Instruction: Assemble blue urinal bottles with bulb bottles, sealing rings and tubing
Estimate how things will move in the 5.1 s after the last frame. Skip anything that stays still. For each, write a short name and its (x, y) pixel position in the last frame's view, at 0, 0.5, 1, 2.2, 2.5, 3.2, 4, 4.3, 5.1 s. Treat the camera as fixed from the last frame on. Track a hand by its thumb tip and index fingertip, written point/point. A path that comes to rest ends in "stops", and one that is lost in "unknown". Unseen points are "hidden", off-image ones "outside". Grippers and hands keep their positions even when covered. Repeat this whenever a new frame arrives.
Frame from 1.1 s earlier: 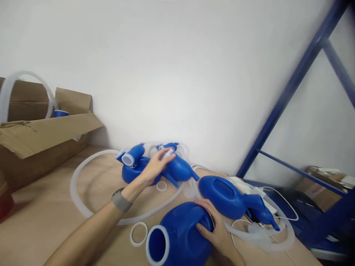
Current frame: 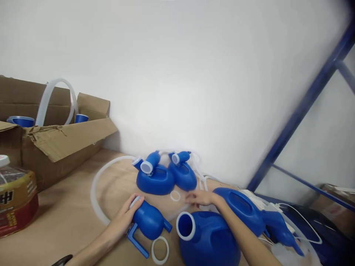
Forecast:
blue bulb bottle with handle: (149, 220) (142, 205) (144, 210) (132, 193) (137, 199) (145, 204) (153, 210) stops
blue urinal bottle: (209, 240) (209, 240) (209, 240) (209, 240) (209, 240) (209, 240) (209, 240) (209, 240) (211, 249)
translucent corrugated tube with cap: (302, 251) (302, 251) outside (296, 152) (232, 172) (235, 188) (227, 204) (274, 212) (210, 194)
left hand: (144, 194)/(144, 197) (135, 187)/(135, 187) (137, 191)/(135, 189) (120, 178)/(126, 179) (125, 181)/(129, 180) (139, 189)/(134, 187) unknown
right hand: (185, 201)/(186, 200) (229, 225)/(220, 217) (233, 232)/(225, 224) (345, 116)/(345, 114) (240, 155)/(238, 153) (238, 172)/(244, 161) (190, 182)/(186, 160) (210, 215)/(199, 182) (209, 227)/(204, 216)

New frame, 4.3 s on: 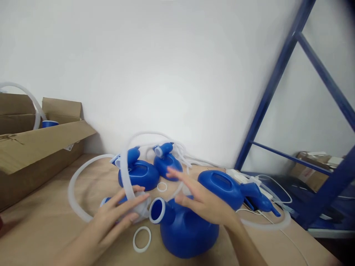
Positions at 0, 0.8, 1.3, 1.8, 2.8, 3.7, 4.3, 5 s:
blue urinal bottle: (189, 229) (187, 227) (187, 225) (188, 224) (186, 224) (186, 222) (187, 223) (188, 224)
translucent corrugated tube with cap: (125, 166) (129, 170) (129, 166) (139, 169) (155, 165) (156, 165) (159, 165) (159, 166)
left hand: (135, 214)/(150, 198) (140, 217)/(153, 194) (147, 214)/(148, 209) (146, 210)/(162, 192) (171, 208)/(160, 186) (171, 196)/(174, 195) (172, 192)/(172, 196) (174, 191)/(171, 193)
right hand: (172, 195)/(167, 167) (186, 208)/(182, 199) (186, 208)/(182, 199) (191, 205)/(187, 201) (197, 208)/(190, 204) (192, 206)/(174, 187) (190, 206)/(173, 200) (186, 209)/(172, 202)

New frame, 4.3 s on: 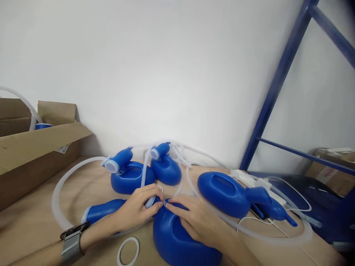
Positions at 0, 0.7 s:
right hand: (184, 216)/(164, 208) (178, 220)/(162, 210)

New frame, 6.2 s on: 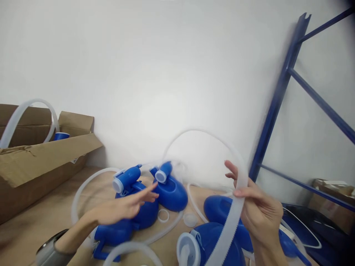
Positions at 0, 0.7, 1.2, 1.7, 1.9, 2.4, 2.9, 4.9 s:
blue bulb bottle with handle: (115, 232) (115, 232) (115, 232) (115, 232) (115, 232) (114, 231) (131, 193) hidden
translucent corrugated tube with cap: (239, 196) (232, 203) (235, 218) (178, 181) (171, 206) (150, 204) (158, 202) (213, 209)
left hand: (144, 201)/(158, 183) (150, 162)/(147, 161) (174, 190)/(175, 184) (155, 186)/(152, 190) (162, 204)/(162, 201) (116, 228)/(112, 215) (127, 196)/(129, 178) unknown
right hand: (234, 187)/(230, 195) (244, 201)/(231, 186) (181, 197)/(178, 177) (198, 189)/(196, 169) (167, 209)/(162, 183) (188, 188)/(182, 178) (190, 190)/(191, 190) (206, 187)/(226, 213)

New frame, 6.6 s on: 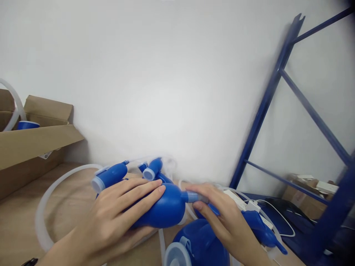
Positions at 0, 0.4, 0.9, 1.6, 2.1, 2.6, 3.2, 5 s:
blue bulb bottle with handle: (158, 205) (145, 187) (150, 195) (154, 196) (154, 196) (126, 163) (150, 177) (197, 202)
blue urinal bottle: (201, 245) (201, 245) (201, 245) (201, 245) (201, 245) (201, 245) (199, 263) (189, 263)
translucent corrugated tube with cap: (200, 197) (213, 182) (230, 207) (229, 209) (229, 210) (195, 164) (220, 206) outside
left hand: (153, 218)/(162, 190) (150, 197)/(149, 170) (156, 209)/(155, 176) (156, 209)/(161, 178) (157, 206)/(161, 180) (132, 173)/(125, 147) (142, 183)/(148, 164) outside/(182, 225)
right hand: (194, 199)/(183, 189) (202, 197)/(196, 210) (198, 186)/(187, 205) (186, 185)/(187, 207) (186, 185)/(188, 208) (203, 189)/(192, 177) (206, 258)/(207, 226) outside/(190, 257)

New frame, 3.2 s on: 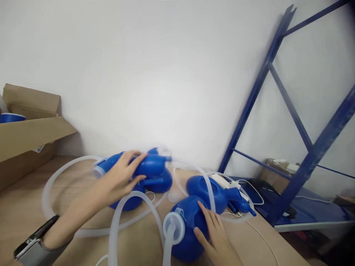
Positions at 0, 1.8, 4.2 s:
blue bulb bottle with handle: (148, 166) (190, 184) (89, 145)
blue urinal bottle: (190, 228) (183, 229) (78, 168)
translucent corrugated tube with cap: (209, 186) (245, 226) (44, 168)
left hand: (142, 170)/(146, 153) (186, 240)/(177, 201) outside
right hand: (196, 224)/(197, 202) (182, 250)/(183, 224) (191, 192)/(190, 180)

